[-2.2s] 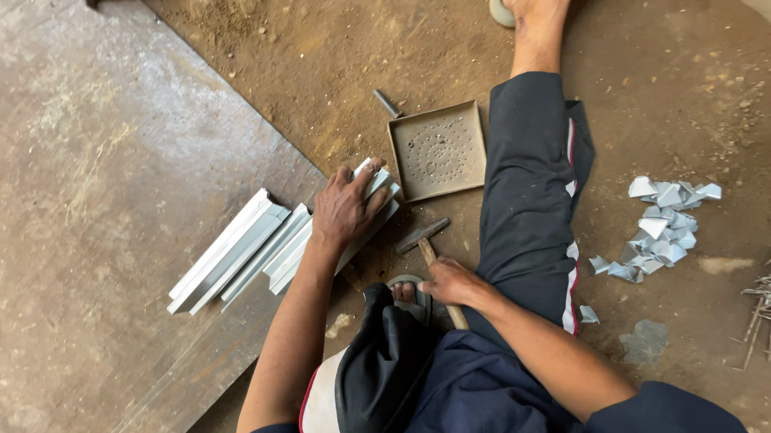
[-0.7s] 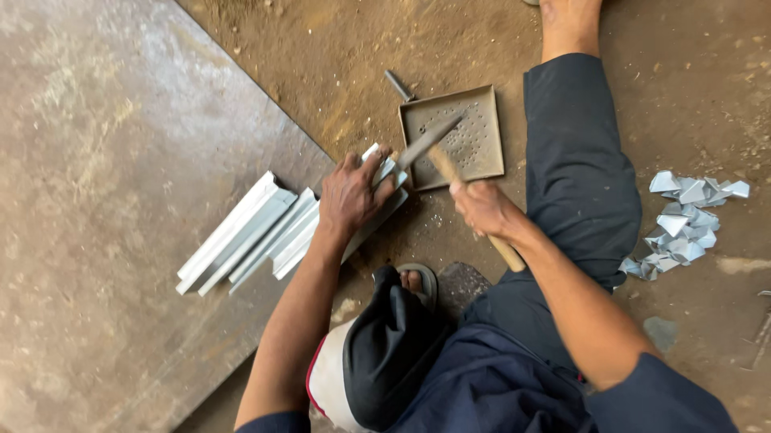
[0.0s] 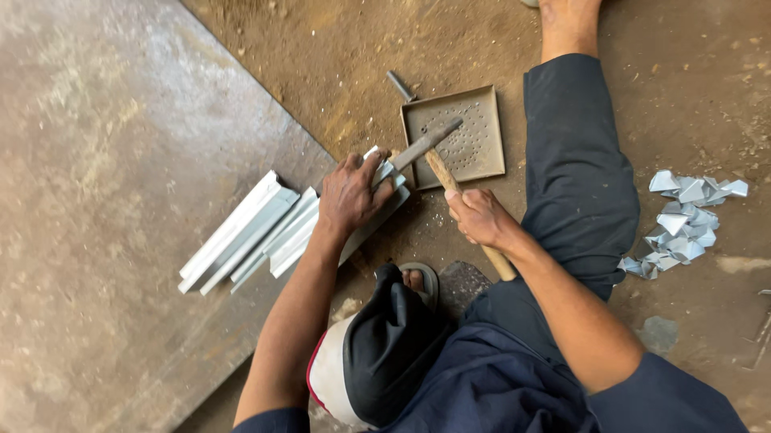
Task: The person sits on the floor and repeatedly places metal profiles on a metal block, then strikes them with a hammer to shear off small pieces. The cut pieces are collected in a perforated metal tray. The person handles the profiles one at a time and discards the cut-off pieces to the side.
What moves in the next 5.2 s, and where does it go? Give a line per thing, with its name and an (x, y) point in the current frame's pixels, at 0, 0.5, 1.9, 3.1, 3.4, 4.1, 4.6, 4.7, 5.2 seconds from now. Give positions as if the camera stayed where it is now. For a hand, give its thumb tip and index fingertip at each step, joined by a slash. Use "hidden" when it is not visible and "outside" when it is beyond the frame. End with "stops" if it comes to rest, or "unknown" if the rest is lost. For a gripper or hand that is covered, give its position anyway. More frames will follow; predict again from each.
wooden-handled hammer: (454, 190) (456, 248) (445, 253) (456, 254) (466, 256) (418, 201) (500, 226) (462, 235) (460, 227)
folded sheet-metal profile: (323, 219) (325, 220) (314, 217) (337, 205) stops
left hand: (390, 183)/(385, 152) (389, 187)/(397, 152) (393, 170)/(391, 160) (375, 145)/(392, 153) (372, 142)/(391, 154) (377, 137)/(390, 141) (371, 130)/(388, 142) stops
right hand: (453, 185)/(469, 214) (447, 253)/(463, 269) (457, 118)/(457, 119) (443, 258)/(467, 256) (464, 273)/(469, 279) (429, 224)/(441, 229) (449, 247)/(446, 256) (435, 239)/(436, 245) (449, 238)/(451, 237)

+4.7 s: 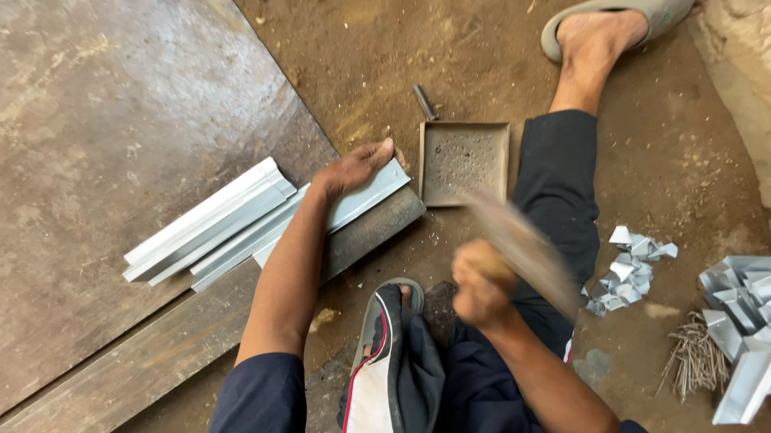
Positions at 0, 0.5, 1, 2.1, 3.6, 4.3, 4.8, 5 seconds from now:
wooden-handled hammer: (494, 262) (498, 255) (434, 206) (488, 234) (463, 275) stops
folded sheet-metal profile: (337, 210) (336, 212) (336, 208) (353, 251) (353, 250) (358, 261) (357, 250) (355, 250)
left hand: (395, 140)/(403, 159) (396, 141)/(405, 161) (395, 139)/(400, 148) (396, 229)/(414, 205) (400, 235)/(415, 208) (402, 254)/(426, 230) (404, 238)/(418, 213) (402, 233)/(415, 207)
right hand: (468, 262)/(461, 267) (485, 264)/(479, 262) (445, 235)/(457, 244) (485, 244)/(487, 273) (449, 160)/(452, 161) (417, 206)/(411, 202) (418, 203)/(413, 187) (415, 202)/(414, 183)

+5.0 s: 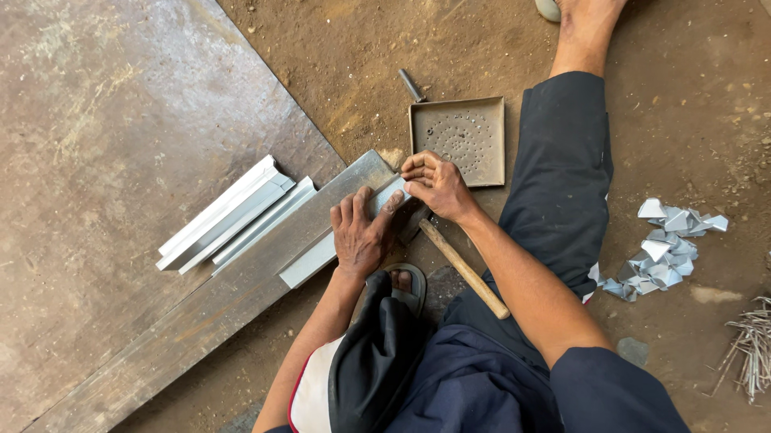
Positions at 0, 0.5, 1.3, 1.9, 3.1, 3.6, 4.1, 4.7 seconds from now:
wooden-handled hammer: (454, 257) (454, 257) (450, 229) (448, 251) (433, 229) (462, 260) (490, 305) (490, 305)
folded sheet-metal profile: (342, 236) (351, 232) (359, 227) (362, 230) (359, 226) (347, 233) (296, 224) (308, 234)
left hand: (390, 218)/(397, 191) (401, 213)/(401, 168) (404, 205)/(403, 159) (404, 205)/(404, 161) (404, 202)/(401, 158) (383, 216)/(376, 178) (280, 241)/(285, 240) (312, 261)/(302, 247)
right hand: (405, 185)/(404, 167) (405, 184)/(404, 158) (462, 253)/(467, 265) (455, 259)/(457, 252) (451, 245)/(457, 256) (456, 271)/(471, 282) (363, 232)/(359, 197) (405, 212)/(400, 194)

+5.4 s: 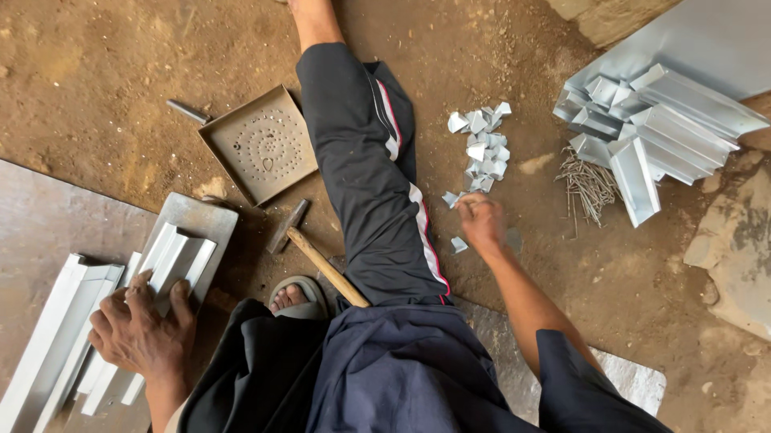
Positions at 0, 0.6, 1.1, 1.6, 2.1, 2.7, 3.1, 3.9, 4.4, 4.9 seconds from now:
wooden-handled hammer: (318, 259) (318, 259) (318, 259) (318, 259) (318, 259) (318, 259) (318, 259) (274, 180) (261, 181) (312, 236)
folded sheet-metal profile: (151, 307) (147, 315) (130, 315) (130, 315) (120, 320) (156, 282) (162, 282) (157, 274) stops
small folded metal piece: (453, 200) (404, 212) (263, 246) (267, 254) (277, 213) (215, 199) hidden hidden hidden hidden
left hand: (180, 291)/(154, 289) (203, 283)/(189, 265) (251, 256)/(256, 247) (251, 244)/(242, 218) (192, 259)/(156, 242) (202, 242)/(169, 230) (200, 239)/(167, 226) (207, 197)/(184, 177) (204, 204)/(180, 181) (204, 204)/(187, 173)
right hand: (459, 201)/(462, 205) (419, 207)/(413, 212) (274, 237)/(267, 229) (261, 262)/(244, 244) (274, 231)/(263, 206) (226, 214)/(195, 196) (225, 233)/(207, 200) (281, 193)/(299, 205) (267, 196)/(292, 208) (301, 244)/(321, 248)

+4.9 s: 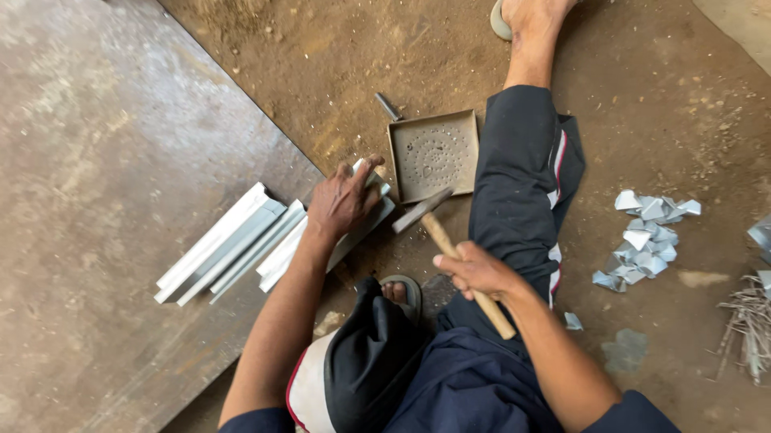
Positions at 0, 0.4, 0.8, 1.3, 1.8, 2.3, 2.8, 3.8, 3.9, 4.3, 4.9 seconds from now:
wooden-handled hammer: (452, 255) (436, 272) (436, 272) (436, 272) (436, 272) (436, 272) (436, 272) (397, 215) (406, 227) (402, 206) (540, 267)
folded sheet-metal profile: (316, 232) (315, 233) (313, 233) (312, 232) (317, 224) (316, 211) (316, 212) (323, 214) (323, 216) (319, 214) (317, 215)
left hand: (376, 190)/(375, 161) (377, 192)/(377, 170) (377, 193)/(378, 174) (379, 191)/(379, 171) (367, 166)/(374, 162) (362, 155)/(375, 162) (361, 154)/(376, 165) (371, 153)/(383, 156) (371, 154)/(383, 158) (366, 149)/(380, 152) (364, 148)/(381, 158)
right hand: (433, 256)/(447, 267) (432, 169)/(435, 167) (430, 123)/(430, 124) (430, 122)/(429, 129) (396, 217)/(396, 211) (379, 193)/(376, 191) (399, 207)/(405, 200) (410, 238)/(412, 239) (415, 236)/(416, 234) (425, 239)/(419, 257) (498, 264)/(486, 279)

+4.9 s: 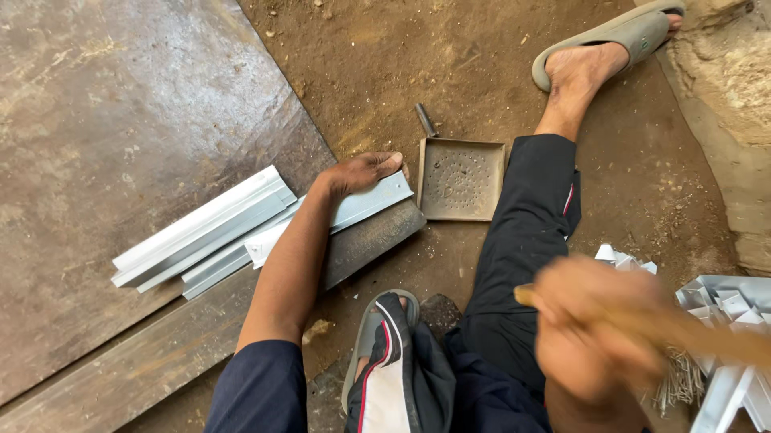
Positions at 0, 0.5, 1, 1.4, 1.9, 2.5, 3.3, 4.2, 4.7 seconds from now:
wooden-handled hammer: (651, 325) (516, 235) (485, 270) (490, 247) (479, 271) (459, 295) stops
folded sheet-metal profile: (337, 215) (332, 211) (359, 276) (361, 265) (368, 265) (365, 265) (364, 266) (368, 280) (364, 273)
left hand: (405, 158)/(410, 171) (396, 175)/(394, 160) (406, 245)/(422, 221) (397, 243)/(412, 219) (404, 242)/(416, 220) (403, 243)/(414, 219) (403, 242)/(415, 217) (404, 266)/(426, 241) (404, 259)/(418, 233)
right hand: (577, 309)/(551, 319) (509, 265)/(496, 289) (473, 286)/(480, 308) (478, 251)/(482, 279) (458, 282)/(467, 294) (482, 168)/(479, 168) (444, 230)/(445, 230) (425, 216)/(422, 211) (420, 217)/(412, 206)

